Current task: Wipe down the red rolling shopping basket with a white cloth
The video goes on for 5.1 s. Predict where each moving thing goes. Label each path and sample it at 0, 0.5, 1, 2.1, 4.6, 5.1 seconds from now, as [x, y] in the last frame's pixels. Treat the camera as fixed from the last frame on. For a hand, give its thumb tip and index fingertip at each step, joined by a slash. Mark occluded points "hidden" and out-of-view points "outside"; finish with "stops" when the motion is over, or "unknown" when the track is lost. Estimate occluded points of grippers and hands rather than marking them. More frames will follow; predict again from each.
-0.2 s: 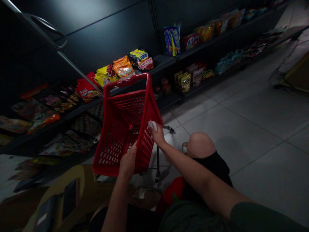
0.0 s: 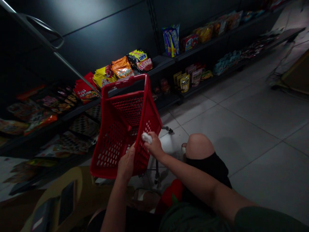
red rolling shopping basket: [127, 130] [127, 133] [128, 133] [130, 134] [126, 134] [126, 136]
white cloth: [147, 138] [154, 126] [156, 121] [160, 127] [146, 143] [162, 120]
left hand: [132, 149]/[136, 143] [131, 153]/[135, 148] [131, 153]/[135, 148] [132, 154]/[136, 149] [129, 154]/[133, 148] [128, 160]/[131, 153]
right hand: [146, 144]/[147, 136] [152, 131]/[152, 126] [155, 126]/[154, 121] [159, 130]/[158, 127] [146, 143]/[146, 137] [160, 120]/[160, 116]

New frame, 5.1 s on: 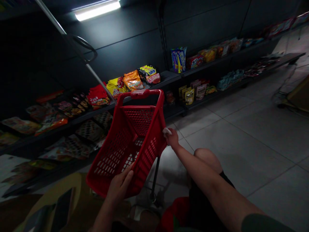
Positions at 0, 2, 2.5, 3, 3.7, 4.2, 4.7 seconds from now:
red rolling shopping basket: [131, 146] [135, 138] [131, 143] [127, 147] [123, 153] [127, 155] [123, 157]
white cloth: [167, 131] [157, 158] [165, 144] [139, 143] [136, 156] [144, 148] [135, 159]
left hand: [131, 171]/[134, 163] [146, 137]/[146, 138] [143, 139]/[145, 139] [138, 151]/[143, 154] [137, 163]/[141, 165] [134, 165]/[139, 160] [130, 162]/[136, 166]
right hand: [165, 131]/[165, 128] [157, 155]/[158, 153] [166, 137]/[167, 136] [137, 152]/[134, 148] [139, 167]/[134, 160] [144, 160]/[140, 153] [139, 163]/[135, 159]

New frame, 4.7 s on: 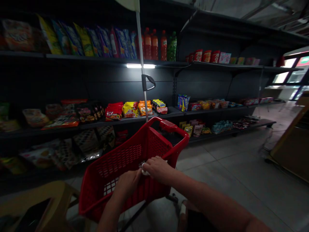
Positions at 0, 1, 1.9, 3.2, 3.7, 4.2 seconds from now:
white cloth: [145, 169] [174, 149] [167, 165] [148, 200] [152, 196] [156, 192]
left hand: [141, 170]/[141, 178] [135, 175]/[134, 179] [139, 171]/[135, 180] stops
right hand: [148, 173]/[145, 169] [178, 151]/[169, 148] [167, 169]/[169, 162] [147, 190]/[148, 195] unknown

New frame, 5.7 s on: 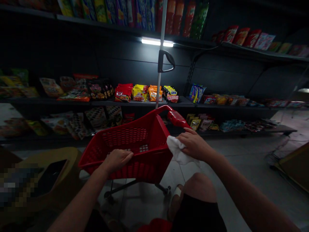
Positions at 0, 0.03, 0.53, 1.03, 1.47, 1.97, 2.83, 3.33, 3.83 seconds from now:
white cloth: [178, 150] [182, 148] [156, 174] [175, 121] [155, 145] [161, 125] [143, 162] [145, 168] hidden
left hand: [133, 153]/[128, 161] [132, 153]/[127, 161] [142, 145]/[143, 157] [138, 147]/[136, 158] [138, 147]/[133, 157] [135, 150]/[131, 162] [130, 148]/[128, 159] stops
right hand: [182, 147]/[175, 143] [183, 146]/[177, 142] [161, 172]/[154, 163] [177, 116]/[175, 115] [151, 143]/[147, 140] [165, 124]/[162, 125] [146, 161]/[142, 162] [137, 179]/[136, 166] unknown

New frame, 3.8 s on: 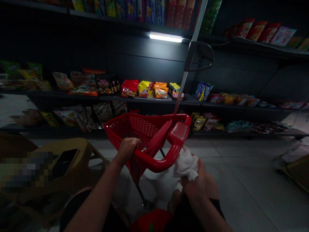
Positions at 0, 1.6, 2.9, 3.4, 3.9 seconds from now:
red rolling shopping basket: [146, 140] [153, 140] hidden [150, 137] [151, 135]
white cloth: hidden [199, 158] [179, 144] [179, 149] [180, 155]

